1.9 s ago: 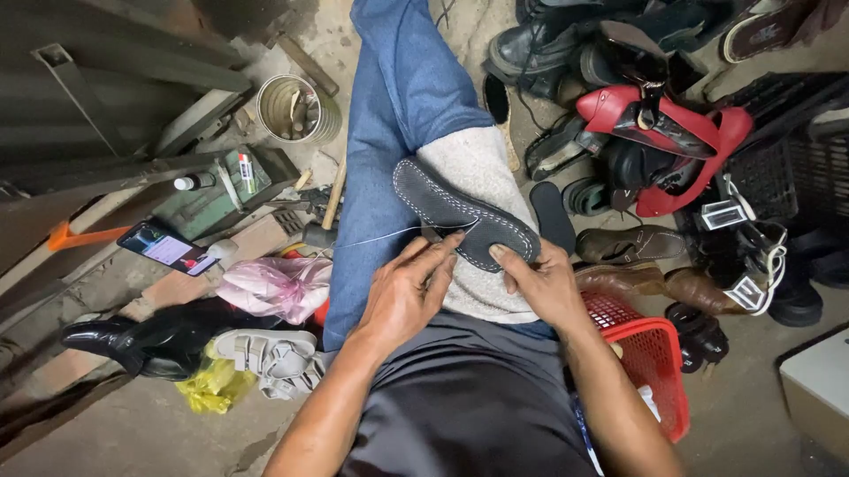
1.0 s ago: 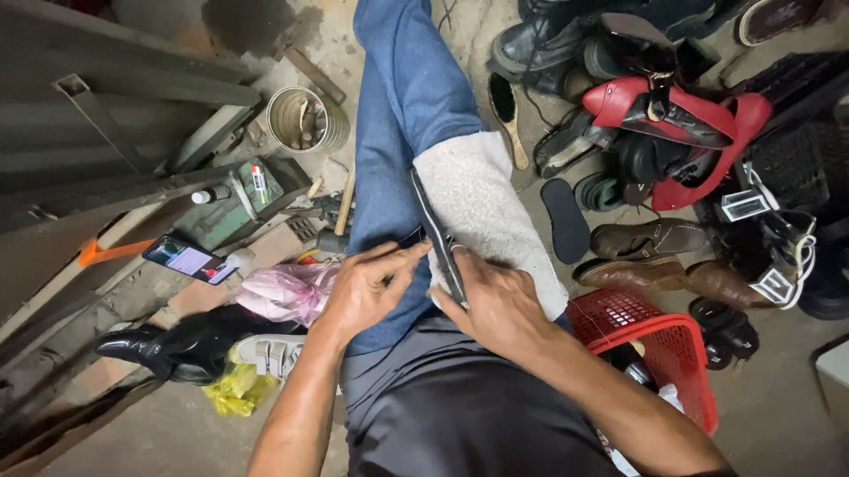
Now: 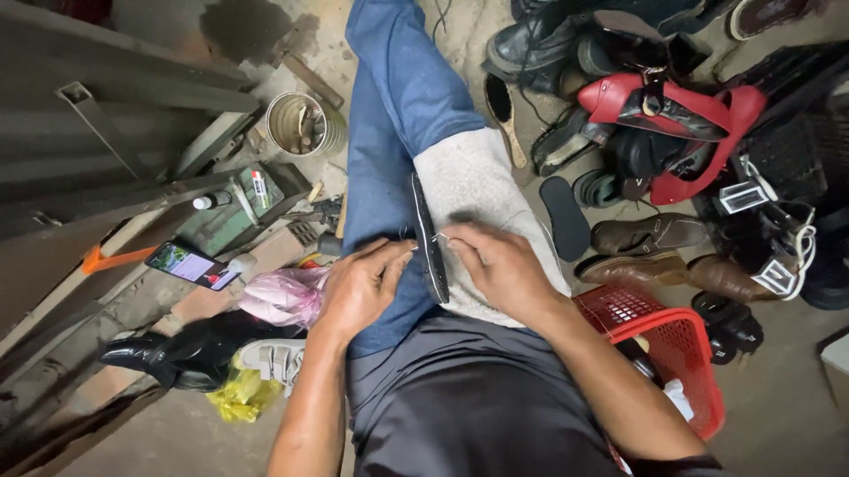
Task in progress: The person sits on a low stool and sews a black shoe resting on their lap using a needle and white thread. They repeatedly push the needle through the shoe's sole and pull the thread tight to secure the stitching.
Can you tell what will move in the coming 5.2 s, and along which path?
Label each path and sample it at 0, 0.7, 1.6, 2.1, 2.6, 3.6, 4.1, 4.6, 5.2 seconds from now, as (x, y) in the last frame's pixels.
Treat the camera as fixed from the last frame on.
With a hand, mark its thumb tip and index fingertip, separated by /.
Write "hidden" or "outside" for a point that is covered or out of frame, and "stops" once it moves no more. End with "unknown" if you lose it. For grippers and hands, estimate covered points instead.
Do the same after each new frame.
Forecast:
black stitched shoe sole: (428, 238) (428, 238) (436, 239) (443, 232) (446, 231) (432, 232) (432, 232) (454, 227) (474, 229)
sewing awl needle with dark handle: (403, 249) (334, 291) (404, 262) (419, 283) (421, 249) (377, 272) (408, 265) (433, 261) (461, 253)
white thread: (439, 236) (392, 257) (415, 251) (408, 242) (434, 242) (401, 251) (415, 254) (368, 276) (376, 280)
left hand: (405, 255)/(421, 252) (363, 294)/(328, 309) (424, 264)/(415, 248) (435, 276)/(432, 296) (430, 249)/(431, 241) (397, 266)/(387, 247) (417, 265)/(426, 246) (443, 261)/(456, 243) (461, 281)/(469, 255)
right hand: (451, 241)/(440, 235) (461, 251)/(446, 228) (439, 288)/(456, 233) (450, 266)/(465, 252) (451, 263)/(470, 260) (444, 250)/(452, 252) (488, 246)/(475, 279) (484, 274)/(482, 262) (503, 251)/(507, 256)

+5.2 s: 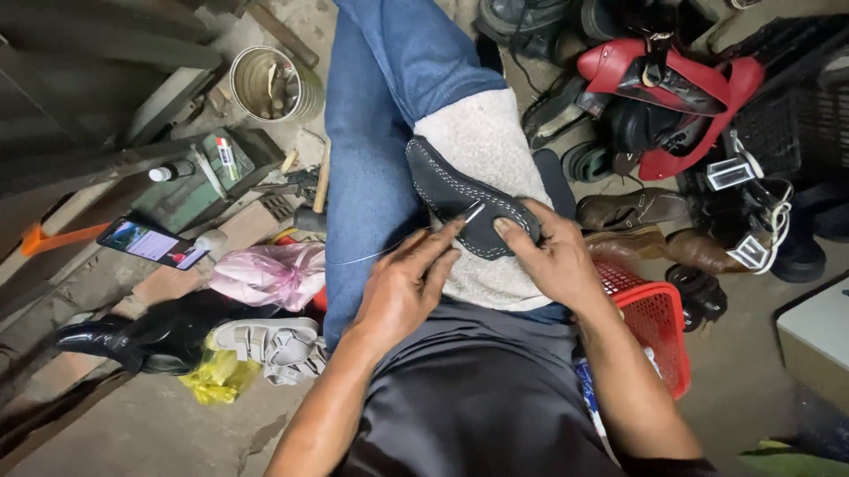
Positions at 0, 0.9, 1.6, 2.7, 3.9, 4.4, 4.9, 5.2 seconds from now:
black stitched shoe sole: (467, 200) (463, 200) (445, 207) (426, 211) (426, 211) (422, 205) (429, 200) (434, 199)
sewing awl needle with dark handle: (455, 228) (450, 227) (427, 244) (404, 235) (365, 250) (393, 268) (399, 225) (293, 292)
white thread: (366, 258) (366, 258) hidden (440, 218) (401, 221) (387, 234) (413, 212) (370, 246)
left hand: (454, 257)/(463, 229) (439, 253)/(460, 224) (423, 249)/(452, 228) (409, 236)/(417, 233) (391, 243)/(386, 240) (412, 262)/(415, 281) (417, 225)/(419, 228) (298, 292)/(311, 284)
right hand: (499, 224)/(502, 229) (491, 231)/(500, 236) (453, 251)/(477, 246) (458, 219)/(439, 207) (473, 269)/(470, 264) (434, 264)/(443, 221) (448, 259)/(464, 242) (446, 264)/(464, 235)

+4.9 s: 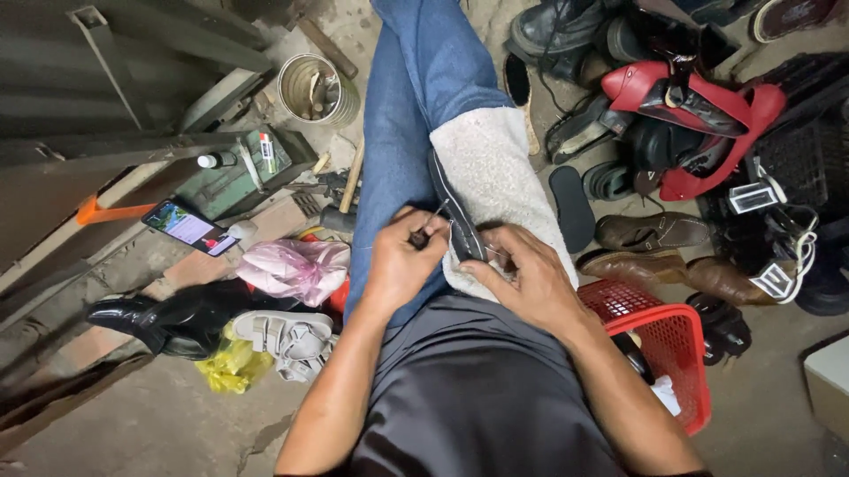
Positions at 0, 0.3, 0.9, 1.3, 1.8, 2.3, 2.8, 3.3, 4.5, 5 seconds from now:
black stitched shoe sole: (455, 209) (459, 209) (441, 210) (441, 210) (453, 209) (471, 205) (479, 205) (478, 205) (444, 216) (444, 216)
sewing awl needle with dark handle: (423, 232) (317, 285) (307, 271) (404, 250) (427, 252) (434, 233) (472, 227) (474, 227) (428, 237) (424, 238)
white thread: (439, 219) (395, 247) (394, 237) (422, 226) (360, 250) (407, 220) (407, 220) (407, 220) (468, 212) (468, 216)
left hand: (440, 233)/(442, 236) (322, 285)/(334, 280) (326, 255)/(321, 245) (417, 249)/(423, 232) (435, 255)/(452, 235) (445, 244)/(451, 218) (465, 249)/(480, 225) (462, 248)/(483, 226) (438, 243)/(444, 236) (440, 242)/(438, 234)
right hand: (468, 266)/(484, 252) (465, 271)/(484, 246) (470, 224)/(466, 205) (516, 225)/(516, 269) (461, 268)/(504, 284) (488, 239)/(507, 252) (508, 240)/(511, 248) (507, 241)/(513, 252) (476, 244)/(474, 241) (474, 248)/(464, 241)

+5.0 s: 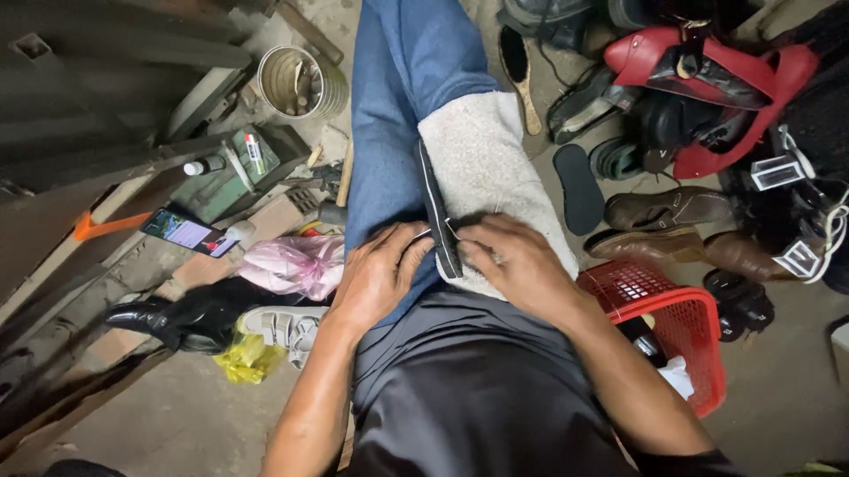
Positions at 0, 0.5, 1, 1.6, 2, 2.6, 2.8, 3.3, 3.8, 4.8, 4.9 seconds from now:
black stitched shoe sole: (438, 209) (438, 209) (438, 209) (438, 209) (433, 209) (446, 202) (443, 200) (437, 203) (437, 203) (465, 196) (470, 193)
sewing awl needle with dark handle: (414, 238) (415, 239) (355, 273) (358, 259) (393, 241) (412, 240) (417, 230) (246, 311) (355, 255) (450, 235) (462, 222)
white thread: (450, 224) (451, 222) (393, 241) (396, 234) (415, 230) (425, 226) (427, 218) (370, 244) (398, 231) (368, 252) (371, 248)
left hand: (430, 242)/(429, 232) (430, 245)/(429, 235) (388, 272)/(354, 288) (381, 250)/(378, 268) (411, 238)/(420, 230) (426, 236)/(415, 250) (435, 226)/(434, 219) (235, 293)/(240, 305) (379, 247)/(373, 223) (458, 234)/(468, 222) (462, 242)/(470, 213)
right hand: (467, 245)/(456, 238) (463, 225)/(447, 215) (466, 236)/(458, 205) (493, 271)/(498, 290) (429, 273)/(447, 207) (460, 257)/(468, 228) (461, 258)/(475, 237) (538, 202)/(547, 220) (452, 230)/(440, 200) (481, 241)/(512, 252) (495, 238)/(516, 247)

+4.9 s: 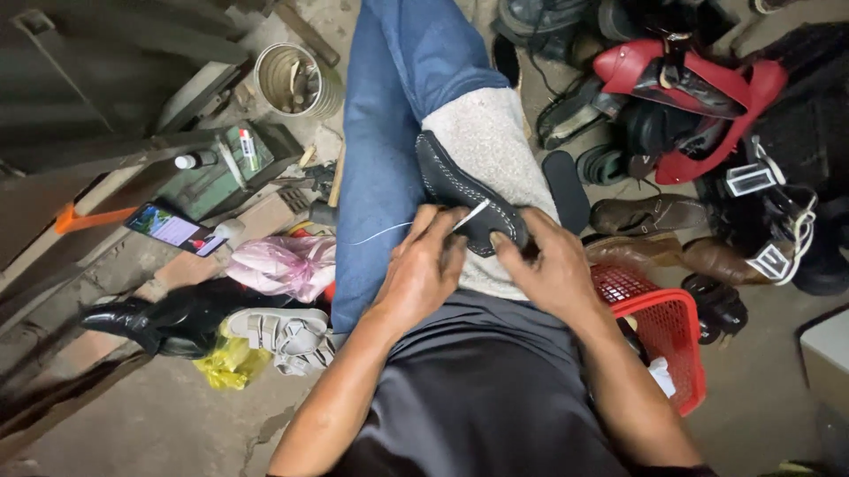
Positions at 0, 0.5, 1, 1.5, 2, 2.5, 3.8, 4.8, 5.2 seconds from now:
black stitched shoe sole: (468, 195) (469, 195) (468, 195) (451, 197) (435, 207) stops
sewing awl needle with dark handle: (460, 223) (476, 223) (475, 224) (437, 239) (403, 234) (415, 237) (374, 255) (409, 231) (373, 262)
white thread: (385, 231) (385, 231) (385, 231) (418, 225) (449, 220) (448, 226) (403, 230) (422, 230) (415, 238)
left hand: (460, 242)/(469, 214) (469, 250)/(486, 222) (464, 251)/(485, 226) (430, 244)/(463, 228) (410, 244)/(413, 224) (427, 242)/(423, 240) (402, 254)/(396, 259) (414, 224)/(414, 223) (393, 273)/(388, 281)
right hand: (494, 238)/(513, 248) (508, 233)/(510, 243) (506, 232)/(511, 245) (465, 247)/(489, 241) (516, 200)/(532, 209) (489, 256)/(474, 254) (494, 280)/(494, 300) (450, 266)/(463, 231) (450, 269)/(463, 229)

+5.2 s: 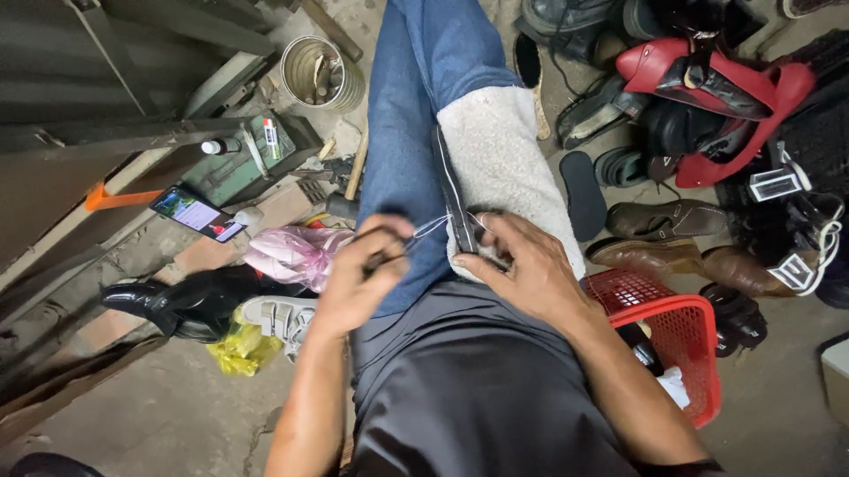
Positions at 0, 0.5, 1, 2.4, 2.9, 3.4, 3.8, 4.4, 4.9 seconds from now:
black stitched shoe sole: (454, 196) (444, 195) (444, 195) (448, 193) (470, 191) (471, 188) (470, 188) (459, 183) (448, 191)
sewing awl needle with dark handle: (386, 253) (231, 309) (398, 220) (432, 236) (450, 216) (477, 227) (476, 229) (446, 226) (426, 223)
white thread: (430, 227) (400, 234) (429, 214) (374, 232) (418, 220) (418, 220) (418, 220) hidden hidden
left hand: (405, 265)/(400, 272) (244, 304)/(234, 312) (411, 233)/(416, 202) (445, 235)/(441, 260) (450, 243)/(453, 211) (465, 254)/(482, 229) (461, 258)/(480, 232) (441, 228)/(473, 216) (425, 232)/(432, 233)
right hand: (461, 263)/(476, 224) (539, 196)/(553, 171) (477, 230)/(466, 222) (459, 255)/(476, 237) (498, 227)/(516, 245) (507, 231)/(520, 253) (507, 231)/(520, 256) (466, 235)/(500, 241) (481, 213)/(481, 192)

